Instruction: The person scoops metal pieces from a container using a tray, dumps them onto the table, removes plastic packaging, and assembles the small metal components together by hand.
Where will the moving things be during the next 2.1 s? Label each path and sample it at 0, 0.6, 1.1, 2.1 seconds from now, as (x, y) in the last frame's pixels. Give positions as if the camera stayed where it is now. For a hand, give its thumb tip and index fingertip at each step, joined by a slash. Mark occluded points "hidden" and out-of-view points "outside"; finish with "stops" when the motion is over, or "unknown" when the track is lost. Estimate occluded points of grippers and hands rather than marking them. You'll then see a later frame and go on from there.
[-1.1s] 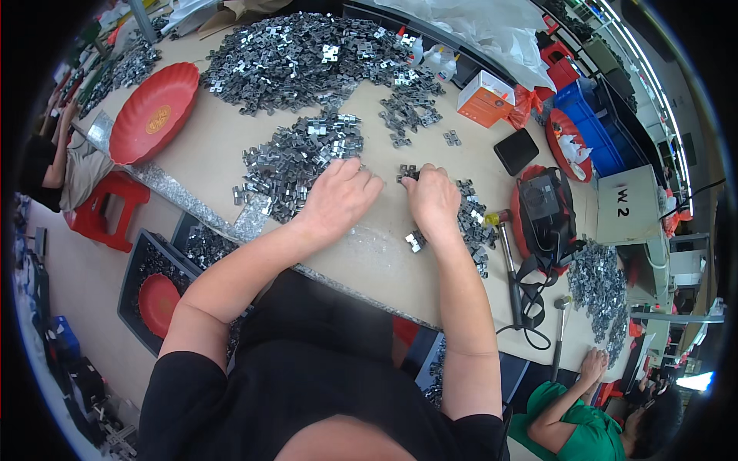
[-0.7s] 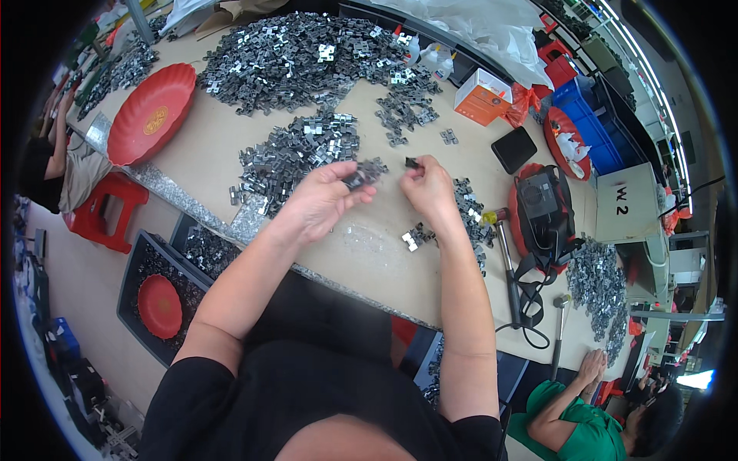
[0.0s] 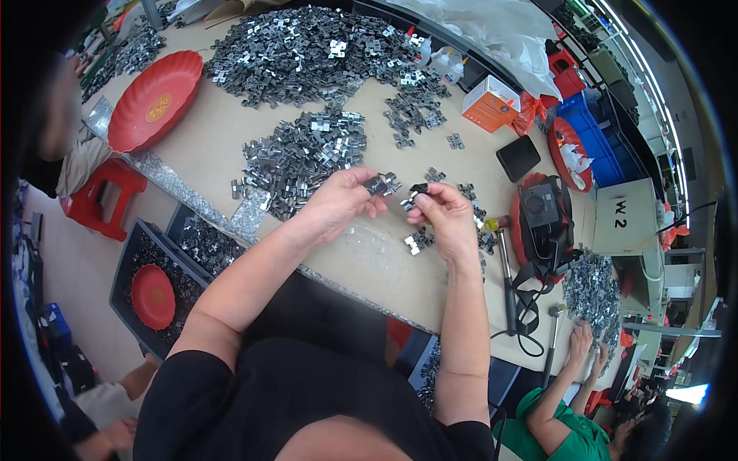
silver metal hinge plate: (382, 184) (383, 195) (390, 204) (354, 239)
small dark metal hinge plate: (414, 195) (396, 203) (395, 216) (360, 240)
left hand: (382, 189)/(390, 185) (374, 209)/(392, 202) (380, 216)/(397, 207) (348, 241)/(351, 218)
right hand: (419, 198)/(421, 187) (407, 205)/(404, 196) (405, 205)/(400, 206) (415, 221)/(417, 217)

